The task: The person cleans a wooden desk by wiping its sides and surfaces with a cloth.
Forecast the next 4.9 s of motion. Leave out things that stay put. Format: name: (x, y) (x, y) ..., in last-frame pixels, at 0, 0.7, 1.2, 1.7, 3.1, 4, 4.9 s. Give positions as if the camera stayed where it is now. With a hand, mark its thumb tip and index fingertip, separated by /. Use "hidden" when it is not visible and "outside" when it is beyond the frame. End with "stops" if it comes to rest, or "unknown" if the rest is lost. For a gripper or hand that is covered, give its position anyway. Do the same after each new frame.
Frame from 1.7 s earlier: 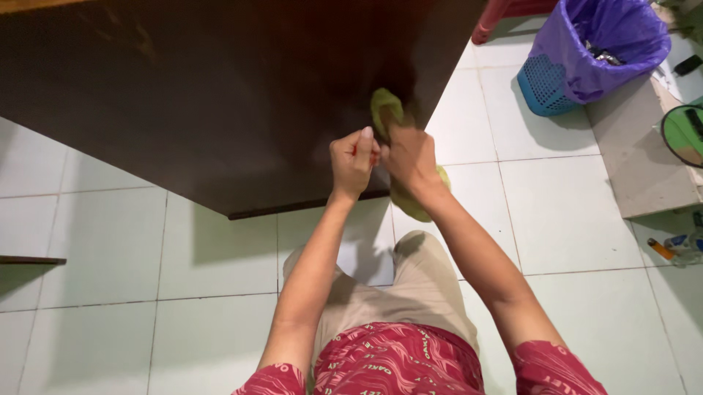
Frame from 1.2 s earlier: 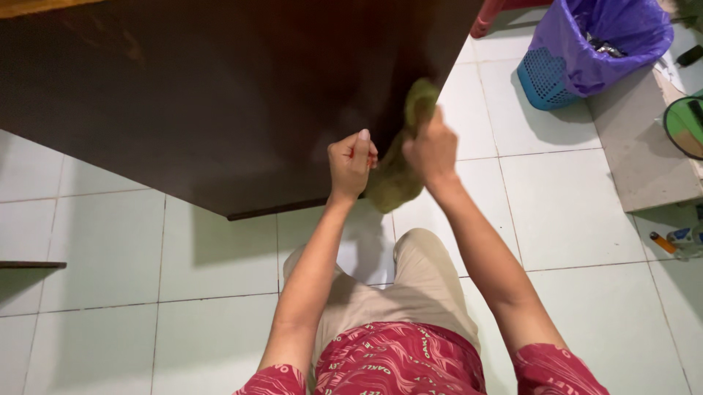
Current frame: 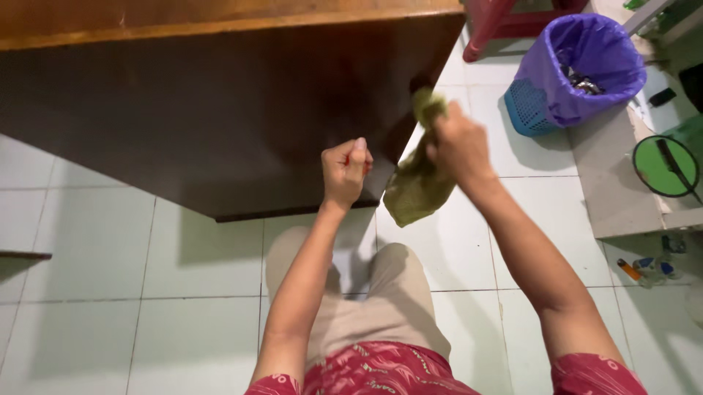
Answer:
green cleaning cloth: (420, 170) (406, 162) (407, 137) (387, 111) (411, 160) (393, 171) (394, 162)
small orange spray bottle: (356, 163) (359, 168) (352, 159) (350, 140) (366, 160) (363, 161) (358, 159)
left hand: (361, 139)/(368, 164) (371, 145)/(372, 169) (369, 149)/(367, 170) (364, 128)/(364, 148) (374, 137)/(376, 164) (366, 135)/(370, 161) (365, 134)/(367, 161)
right hand: (431, 143)/(432, 122) (429, 135)/(439, 106) (422, 128)/(430, 101) (391, 131)/(394, 101) (415, 145)/(418, 131) (402, 151)/(398, 124) (392, 146)/(388, 120)

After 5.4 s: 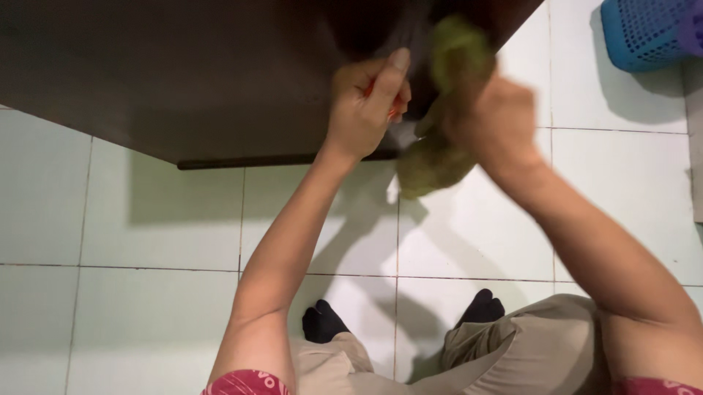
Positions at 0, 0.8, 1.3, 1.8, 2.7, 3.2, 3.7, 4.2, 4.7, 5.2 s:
green cleaning cloth: (442, 115) (442, 119) (481, 104) (449, 107) (406, 128) (456, 97) (434, 156) (450, 79) (449, 116) (404, 154)
small orange spray bottle: (382, 101) (383, 107) (394, 110) (375, 107) (363, 112) (369, 113) (386, 123) (388, 125) (377, 116) (359, 111)
left hand: (403, 56)/(401, 105) (409, 76)/(401, 118) (420, 88)/(414, 122) (392, 83)/(392, 113) (387, 90)/(380, 124) (395, 96)/(380, 126) (413, 107)/(400, 129) (416, 112)/(388, 138) (405, 100)/(386, 124) (363, 83)/(369, 116)
right hand: (463, 86)/(470, 50) (443, 102)/(441, 72) (498, 60)/(528, 8) (463, 76)/(468, 49) (407, 107)/(409, 90) (465, 76)/(481, 51) (443, 116)/(442, 109) (446, 87)/(459, 53) (448, 111)/(460, 74) (413, 125)/(399, 101)

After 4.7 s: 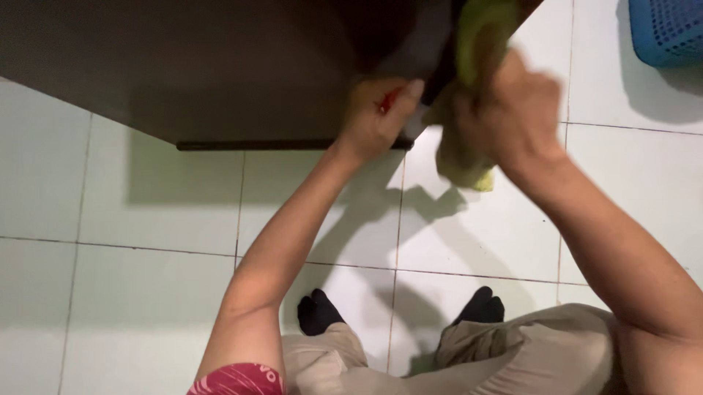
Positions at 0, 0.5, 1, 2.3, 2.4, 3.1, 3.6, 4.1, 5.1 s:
green cleaning cloth: (464, 104) (413, 143) (421, 109) (426, 152) (429, 140) (429, 146) (414, 178) (408, 153) (422, 170)
small orange spray bottle: (388, 102) (369, 96) (365, 98) (376, 140) (379, 143) (388, 151) (354, 140) (353, 138) (363, 145)
left hand: (419, 86)/(397, 110) (375, 65)/(379, 102) (360, 60)/(372, 96) (398, 126)/(388, 150) (397, 129)/(388, 152) (407, 143)/(397, 160) (370, 128)/(369, 141) (371, 123)/(365, 145) (382, 130)/(372, 151)
right hand: (463, 99)/(479, 58) (424, 112)/(411, 86) (427, 75)/(446, 30) (429, 129)/(436, 107) (443, 119)/(450, 81) (437, 132)/(443, 106) (411, 150)/(389, 133) (415, 136)/(417, 124) (436, 143)/(447, 150)

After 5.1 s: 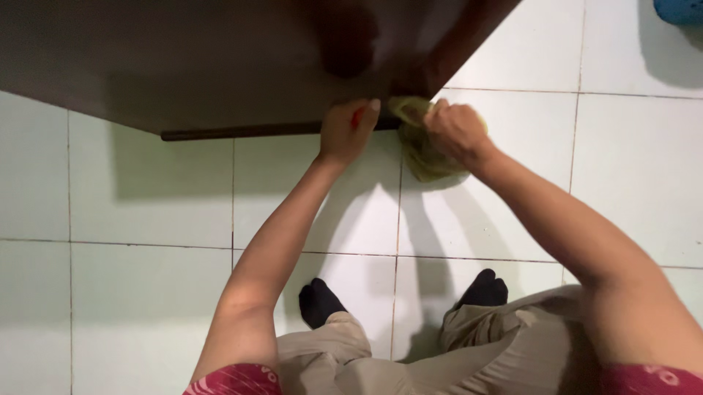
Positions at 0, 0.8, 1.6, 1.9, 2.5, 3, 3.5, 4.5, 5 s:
green cleaning cloth: (422, 143) (434, 130) (437, 137) (431, 151) (430, 145) (434, 155) (431, 144) (427, 144) (446, 140)
small orange spray bottle: (356, 120) (369, 129) (380, 142) (372, 150) (384, 151) (382, 157) (380, 163) (381, 166) (372, 167)
left hand: (377, 103)/(367, 126) (390, 117)/(372, 138) (404, 134)/(381, 150) (394, 142)/(390, 145) (406, 146)/(379, 160) (406, 152)/(384, 166) (408, 157)/(381, 170) (407, 163)/(382, 177) (399, 160)/(373, 175)
right hand: (438, 112)/(450, 120) (439, 97)/(443, 92) (445, 103)/(451, 105) (434, 127)/(433, 122) (444, 122)/(449, 116) (433, 133)/(433, 129) (437, 125)/(430, 110) (435, 121)/(439, 118) (430, 136)/(426, 131)

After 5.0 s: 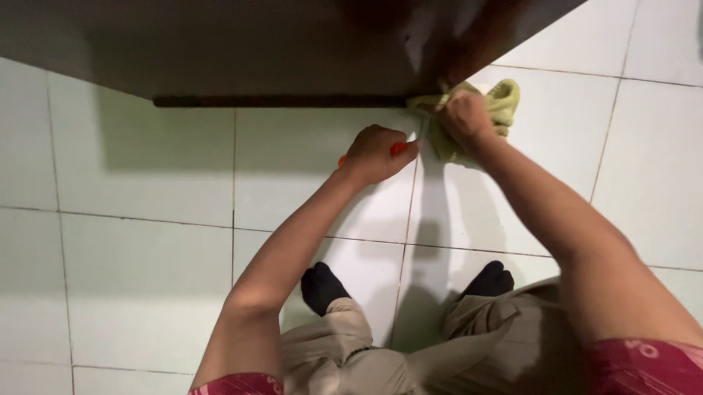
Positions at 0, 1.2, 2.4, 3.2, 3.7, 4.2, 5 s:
green cleaning cloth: (467, 118) (463, 117) (454, 131) (479, 120) (418, 116) (433, 149) (440, 150)
small orange spray bottle: (389, 150) (382, 152) (377, 154) (370, 154) (380, 151) (370, 153) (368, 154)
left hand: (420, 145)/(388, 159) (413, 147)/(383, 162) (403, 151)/(374, 165) (400, 149)/(369, 165) (411, 150)/(386, 162) (396, 150)/(369, 164) (396, 148)/(369, 163)
right hand: (450, 113)/(445, 106) (440, 116)/(418, 97) (451, 120)/(446, 98) (410, 119)/(427, 111) (420, 112)/(414, 83) (415, 117)/(403, 106) (402, 118)/(392, 108)

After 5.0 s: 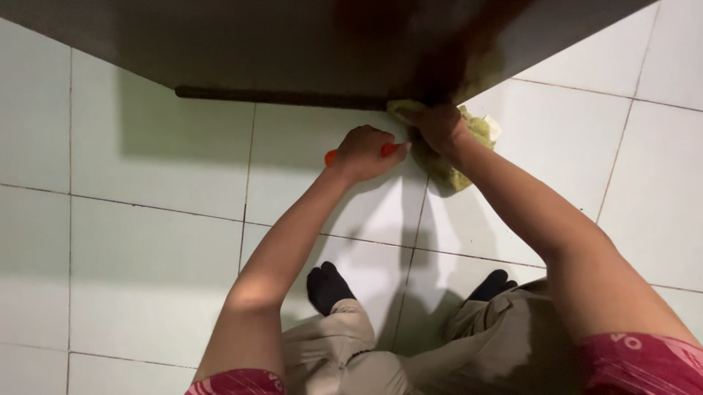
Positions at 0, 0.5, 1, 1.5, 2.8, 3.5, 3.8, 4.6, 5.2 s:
green cleaning cloth: (445, 154) (432, 146) (466, 102) (453, 147) (584, 36) (459, 98) (594, 77) (527, 46) outside
small orange spray bottle: (378, 151) (378, 136) (383, 75) (421, 65) (517, 69) (377, 175) (362, 224) (374, 209) outside
left hand: (407, 148)/(378, 161) (411, 133)/(406, 127) (425, 53)/(389, 86) (484, 33)/(439, 86) (699, 21)/(549, 85) (389, 98)/(405, 162) (355, 91)/(384, 128) (288, 96)/(336, 99) unknown
right hand: (410, 119)/(401, 109) (428, 113)/(415, 98) (492, 64)/(489, 6) (479, 87)/(470, 48) outside (465, 109)/(482, 69) (635, 24)/(690, 7) (556, 14)/outside unknown

